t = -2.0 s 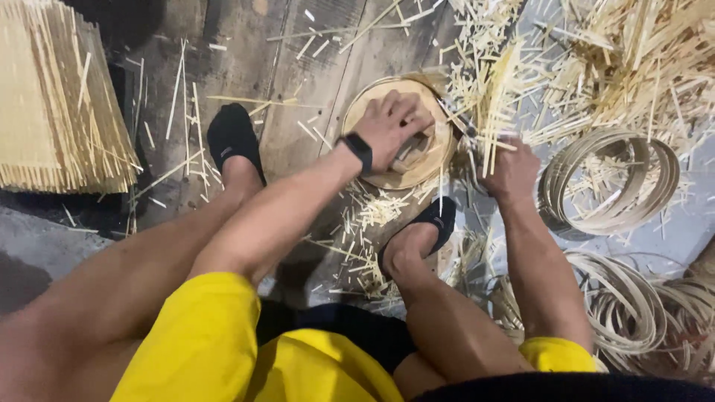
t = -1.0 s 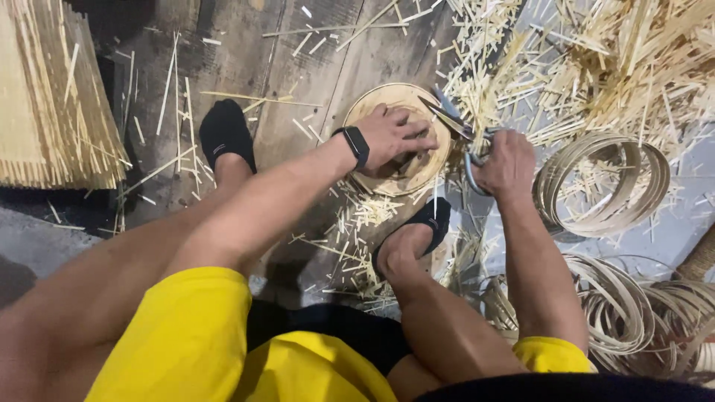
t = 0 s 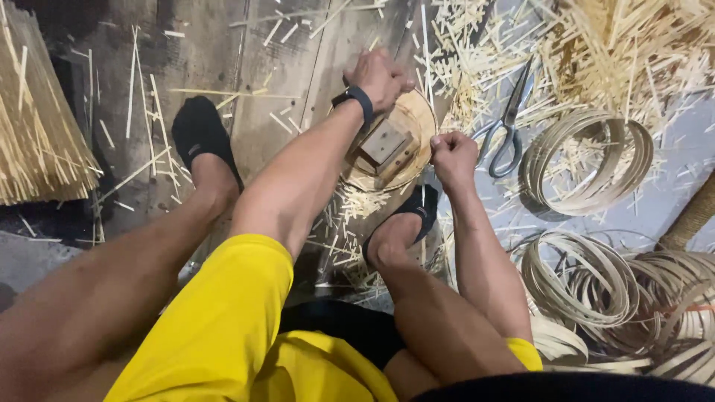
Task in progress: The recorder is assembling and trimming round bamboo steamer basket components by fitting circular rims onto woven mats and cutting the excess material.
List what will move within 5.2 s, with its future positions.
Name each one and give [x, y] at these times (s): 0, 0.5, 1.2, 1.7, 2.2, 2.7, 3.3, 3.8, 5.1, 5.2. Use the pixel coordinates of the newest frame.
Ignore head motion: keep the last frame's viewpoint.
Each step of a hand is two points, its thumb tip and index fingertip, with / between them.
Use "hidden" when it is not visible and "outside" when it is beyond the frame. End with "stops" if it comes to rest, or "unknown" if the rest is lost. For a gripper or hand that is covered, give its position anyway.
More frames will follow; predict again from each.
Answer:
round wooden mold with block handle: [387, 143] [385, 139] [381, 109] [373, 137] [406, 172] [508, 154] [494, 150] [480, 156] [405, 97] [399, 98]
round woven bamboo tray with rim: [387, 143] [385, 140] [381, 109] [371, 136] [359, 141] [360, 126] hidden hidden hidden hidden
left hand: [412, 83]/[405, 78] [340, 121]/[338, 121] [351, 152]/[357, 149] [337, 101]/[338, 111] [339, 80]/[339, 86] [366, 194]/[371, 168] unknown
right hand: [436, 137]/[434, 143] [429, 162]/[423, 164] [411, 158]/[407, 164] [371, 177]/[377, 121] [396, 194]/[438, 139] [501, 182]/[554, 150] [484, 170]/[537, 140] [471, 171]/[526, 137] [434, 149]/[424, 157] [440, 146]/[432, 154]

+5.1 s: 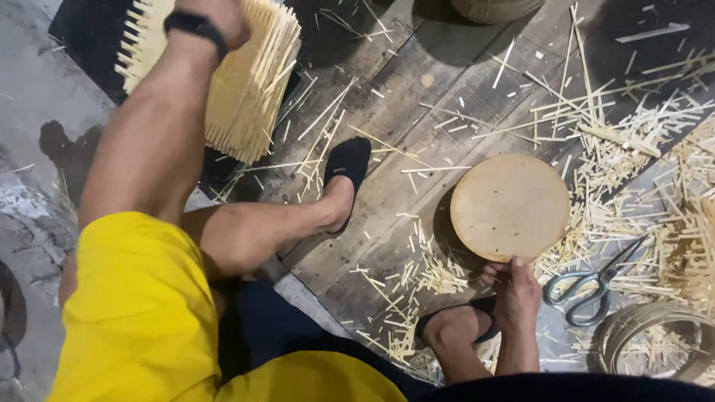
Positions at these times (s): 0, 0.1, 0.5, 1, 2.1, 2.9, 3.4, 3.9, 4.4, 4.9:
woven bamboo mat: [229, 67] [214, 74] [502, 212] [507, 207] [523, 215] stops
thin bamboo hoop: hidden hidden hidden hidden [676, 359] [561, 324] [525, 322] [563, 250] [544, 204] [494, 208]
left hand: [243, 19]/[240, 13] [304, 37]/[299, 32] [458, 262]/[464, 247] [449, 174]/[444, 167] [478, 174]/[477, 144] [577, 259]/[579, 262] [546, 196]/[513, 239] [529, 158]/[517, 188] [489, 149]/[504, 140] [452, 171]/[451, 162]
right hand: [521, 260]/[506, 263] [529, 260]/[515, 264] [528, 254]/[531, 263] [531, 258]/[542, 264] outside [620, 292]/[641, 289] [527, 244]/[534, 239] [699, 277]/[643, 287] [582, 252]/[587, 245] [539, 243]/[551, 240]

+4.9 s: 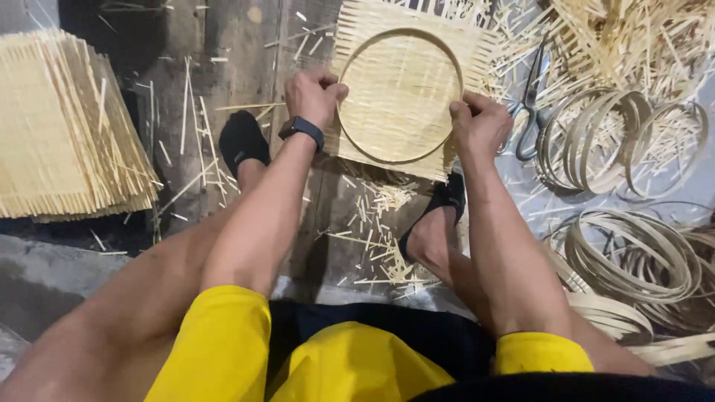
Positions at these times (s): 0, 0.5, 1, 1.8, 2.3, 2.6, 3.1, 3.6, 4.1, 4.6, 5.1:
large metal scissors: [527, 106] [527, 106] [527, 106] [527, 106] [527, 106] [527, 106] [523, 100] [539, 122] [504, 147] [483, 128] [478, 114]
round wooden mold with block handle: hidden hidden hidden hidden hidden [430, 75] [385, 81] [410, 108] [405, 102] [415, 108] [417, 117]
woven bamboo mat: [408, 89] [408, 89] [408, 89] [400, 86] [412, 92] [452, 64] [406, 71] [425, 104] [421, 98] [429, 105] [428, 116]
thin bamboo hoop: [400, 96] [404, 93] [406, 108] [399, 95] [408, 101] [440, 69] [385, 82] [410, 108] [405, 102] [415, 108] [417, 117]
left hand: [341, 84]/[335, 76] [345, 95]/[337, 89] [346, 97]/[336, 87] [406, 29]/[405, 36] [408, 33]/[398, 29] [421, 77]/[413, 51] [411, 100]/[347, 62] [410, 136]/[418, 64] [423, 139]/[410, 63] [420, 145]/[417, 74] [408, 154]/[433, 85]
right hand: [457, 103]/[467, 92] [463, 100]/[468, 97] [464, 103]/[468, 102] [423, 55]/[429, 32] [476, 25]/[463, 39] [571, 139]/[572, 141] [494, 134]/[521, 128] [503, 137]/[507, 142] [475, 155]/[482, 169] [482, 151]/[498, 142] [480, 141]/[503, 137]

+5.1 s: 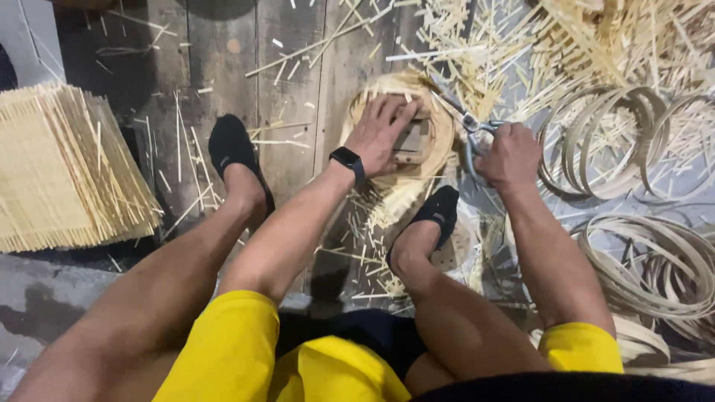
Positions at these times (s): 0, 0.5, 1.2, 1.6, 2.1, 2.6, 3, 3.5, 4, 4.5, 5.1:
large metal scissors: [469, 123] [473, 130] [473, 123] [470, 123] [462, 118] [460, 120] [461, 118] [471, 121] [458, 119] [461, 118] [471, 146]
round wooden mold with block handle: [402, 132] [395, 136] [392, 137] [395, 136] [399, 140] [391, 138] [392, 136] [392, 135] [392, 143] stops
woven bamboo mat: [402, 136] [395, 136] [390, 137] [393, 136] [399, 140] [391, 138] [392, 136] [392, 135] [392, 143] stops
thin bamboo hoop: [402, 132] [395, 136] [392, 137] [395, 136] [399, 140] [391, 138] [392, 136] [392, 135] [392, 143] stops
left hand: [398, 168]/[415, 99] [398, 172]/[386, 97] [399, 181]/[414, 115] [422, 161]/[414, 123] [416, 170]/[396, 99] [395, 175]/[416, 108] [408, 175]/[395, 102] [385, 183]/[417, 118] [385, 165]/[423, 132] [384, 165]/[417, 147] [403, 182]/[395, 107]
right hand: [478, 148]/[504, 143] [488, 143]/[503, 134] [490, 144]/[507, 139] [466, 147]/[503, 129] [466, 141]/[501, 128] [475, 143]/[497, 128] [479, 141]/[500, 131] [483, 142]/[505, 133] [469, 136]/[493, 123] [472, 138]/[497, 122] [465, 162]/[499, 151]

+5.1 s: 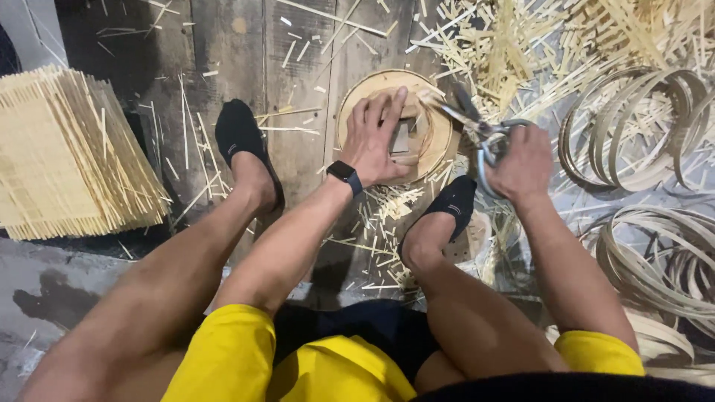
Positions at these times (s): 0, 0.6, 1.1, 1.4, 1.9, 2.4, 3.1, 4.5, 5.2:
large metal scissors: [483, 132] [471, 117] [542, 82] [539, 75] stops
round wooden mold with block handle: [395, 127] [402, 136] [395, 136] [401, 146] [401, 145] [411, 125] [399, 123] [511, 128] [505, 128]
woven bamboo mat: [395, 127] [402, 136] [395, 134] [401, 146] [401, 145] [411, 126] [393, 123] outside outside
thin bamboo hoop: [395, 127] [402, 136] [395, 134] [401, 146] [401, 145] [411, 126] [393, 123] outside outside
left hand: [411, 170]/[403, 91] [399, 179]/[428, 118] [412, 72]/[401, 66] [428, 93]/[418, 87] [356, 111]/[349, 112] [360, 132]/[365, 130] [357, 121]/[362, 108] [315, 39]/[323, 30] unknown
right hand: [477, 149]/[513, 137] [479, 139]/[509, 129] [503, 129]/[529, 116] [451, 141]/[453, 144] [441, 164]/[451, 174] [455, 154]/[454, 159] [382, 156]/[438, 96] [547, 141]/[537, 106] [537, 141]/[524, 122]

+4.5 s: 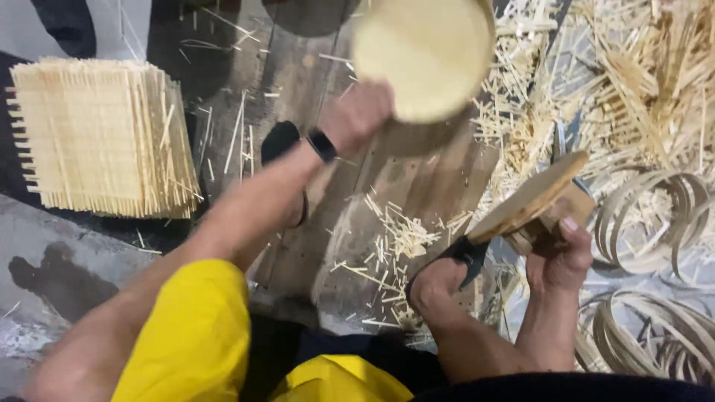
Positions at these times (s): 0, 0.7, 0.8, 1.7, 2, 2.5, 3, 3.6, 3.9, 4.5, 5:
round wooden mold with block handle: [536, 207] [529, 206] [521, 202] [434, 155] [434, 154] [442, 157] [438, 154] hidden hidden hidden hidden
woven bamboo mat: [422, 54] outside outside hidden hidden hidden hidden hidden hidden hidden hidden
thin bamboo hoop: [425, 54] outside outside hidden hidden hidden hidden hidden hidden hidden hidden
stack of square woven bamboo mats: [101, 136] [101, 136] [101, 136] [109, 133] [116, 137] [145, 108] [164, 119] stops
woven bamboo mat: [84, 134] [84, 134] [84, 134] [82, 128] [88, 131] [118, 102] [122, 102] [436, 150] [441, 149] [429, 152] [429, 152]
thin bamboo hoop: hidden hidden hidden hidden hidden hidden hidden hidden hidden [672, 228] outside
right hand: [569, 225]/[561, 193] [558, 223]/[546, 204] [553, 220]/[540, 208] [463, 194]/[459, 190] [463, 191]/[458, 183] [471, 194]/[465, 185] [473, 188]/[469, 179] [486, 173]/[487, 171] [478, 174]/[487, 171] [656, 227]/[672, 229] outside

